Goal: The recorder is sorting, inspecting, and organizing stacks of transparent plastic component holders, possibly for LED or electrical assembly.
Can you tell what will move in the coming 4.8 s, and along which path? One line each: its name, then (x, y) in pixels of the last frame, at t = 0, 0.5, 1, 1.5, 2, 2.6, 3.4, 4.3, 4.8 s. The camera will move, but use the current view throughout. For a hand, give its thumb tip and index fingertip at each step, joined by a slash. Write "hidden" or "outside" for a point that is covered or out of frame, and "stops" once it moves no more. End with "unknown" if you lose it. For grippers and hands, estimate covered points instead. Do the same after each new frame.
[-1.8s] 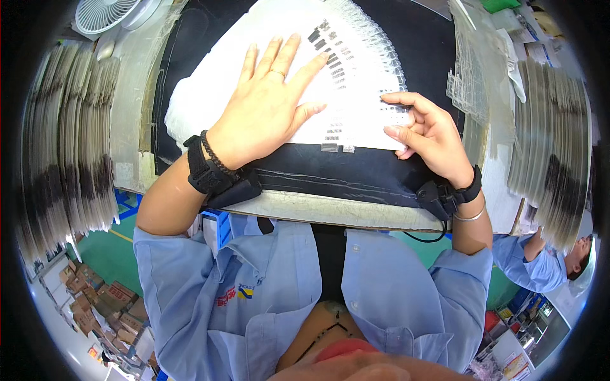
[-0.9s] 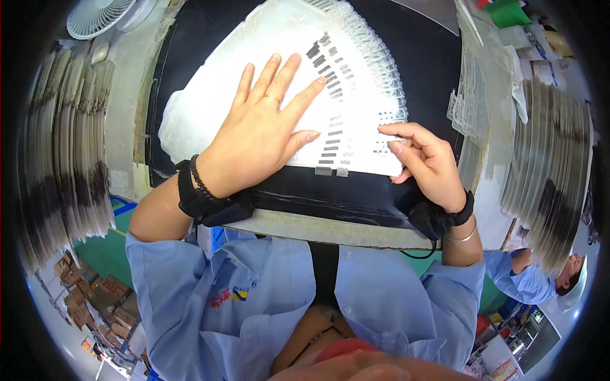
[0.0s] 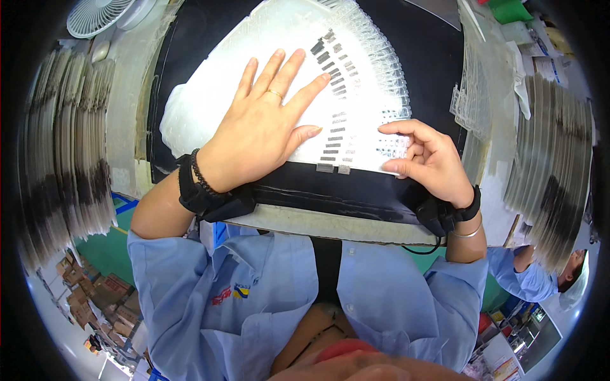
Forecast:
stack of transparent plastic sheets with dark tabs: (295, 100) (296, 94) (295, 90) stops
left hand: (312, 127)/(325, 79) (312, 115)/(323, 70) (311, 102)/(320, 59) (309, 99)/(320, 56) (324, 121)/(334, 74) (326, 111)/(331, 67) (319, 131)/(330, 81) (326, 129)/(338, 81) unknown
right hand: (390, 163)/(384, 131) (392, 153)/(386, 118) (390, 148)/(387, 113) (392, 138)/(383, 114) (391, 152)/(387, 112) (390, 151)/(389, 112) (389, 153)/(387, 112) (389, 150)/(390, 111) (389, 152)/(390, 107)

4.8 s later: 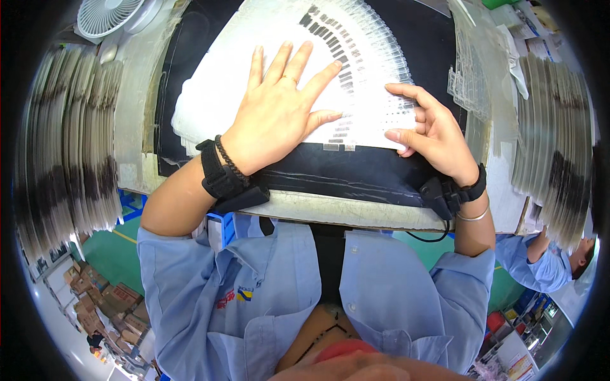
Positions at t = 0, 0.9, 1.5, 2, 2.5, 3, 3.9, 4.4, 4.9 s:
right hand: (391, 134)/(389, 92) (392, 135)/(387, 100) (391, 133)/(386, 102) (390, 132)/(384, 102) (388, 133)/(381, 102) (390, 135)/(383, 105) (389, 136)/(383, 112) (389, 136)/(384, 112) (399, 123)/(392, 106)

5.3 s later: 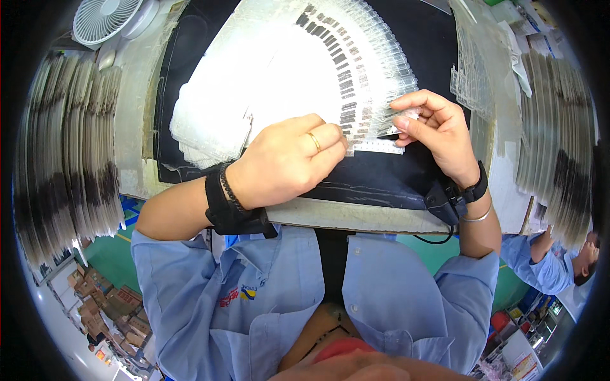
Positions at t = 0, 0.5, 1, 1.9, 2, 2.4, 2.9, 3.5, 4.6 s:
stack of transparent plastic sheets with dark tabs: (294, 82) (294, 79) (294, 74) (294, 81) (294, 82) (292, 83) (294, 83) (295, 84) outside
left hand: (328, 158)/(341, 145) (328, 258)/(327, 249) (328, 229)/(357, 229) (316, 110)/(322, 90) (319, 120)/(328, 95) (325, 133)/(339, 89) (327, 126)/(334, 82) (319, 116)/(313, 106) (119, 58)/(142, 20)
right hand: (399, 121)/(392, 106) (401, 156)/(391, 120) (407, 139)/(376, 100) (397, 133)/(385, 119) (397, 135)/(386, 119) (392, 141)/(386, 118) (391, 141)/(389, 119) (390, 142)/(386, 119) (434, 94)/(433, 56)

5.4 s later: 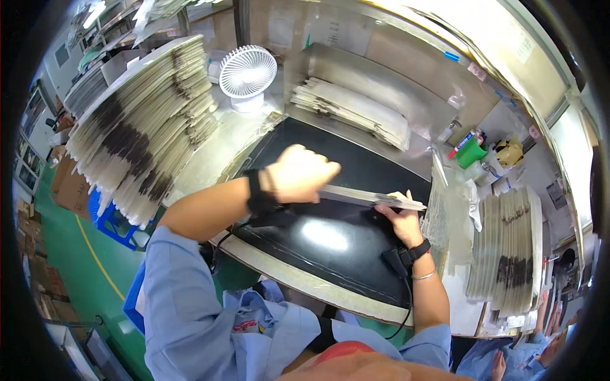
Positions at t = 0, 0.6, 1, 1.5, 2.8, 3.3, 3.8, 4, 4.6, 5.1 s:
stack of transparent plastic sheets with dark tabs: (348, 195) (347, 173) (334, 177) (351, 195) (362, 195) stops
left hand: (314, 199)/(325, 173) (289, 135)/(300, 136) (282, 136)/(282, 122) (334, 198)/(348, 168) (357, 193)/(366, 183) stops
right hand: (377, 209)/(380, 203) (369, 200)/(378, 184) (361, 192)/(366, 189) (369, 206)/(374, 192) (394, 231)/(395, 225) (401, 229)/(403, 217) (400, 229)/(406, 212) (400, 228)/(405, 213) (389, 239)/(401, 211) (392, 236)/(403, 212)

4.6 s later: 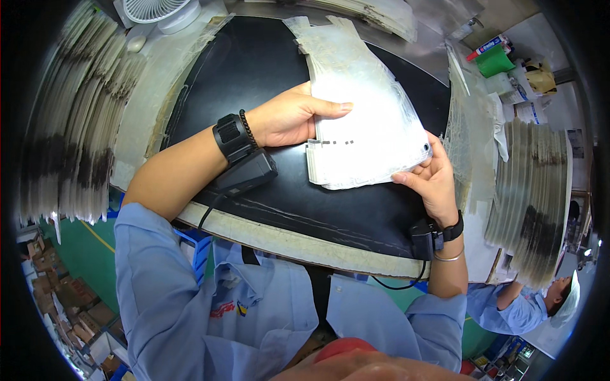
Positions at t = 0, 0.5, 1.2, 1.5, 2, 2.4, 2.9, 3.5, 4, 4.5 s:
right hand: (398, 172)/(413, 129) (403, 167)/(416, 131) (410, 160)/(415, 141) (392, 173)/(418, 124) (401, 168)/(430, 119) (403, 170)/(430, 118) (400, 175)/(424, 124) (410, 163)/(428, 123) (403, 173)/(422, 129) (396, 180)/(416, 127)

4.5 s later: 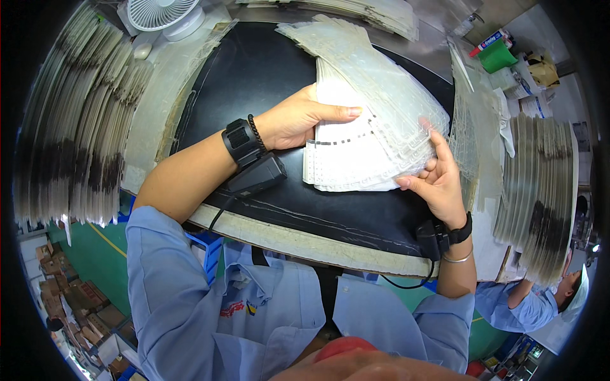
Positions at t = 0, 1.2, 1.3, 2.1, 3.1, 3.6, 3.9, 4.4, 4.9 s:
right hand: (403, 178)/(421, 125) (404, 175)/(420, 126) (408, 175)/(421, 127) (402, 178)/(418, 124) (402, 170)/(418, 122) (400, 174)/(416, 123) (400, 178)/(415, 124) (405, 175)/(412, 130) (396, 181)/(406, 131)

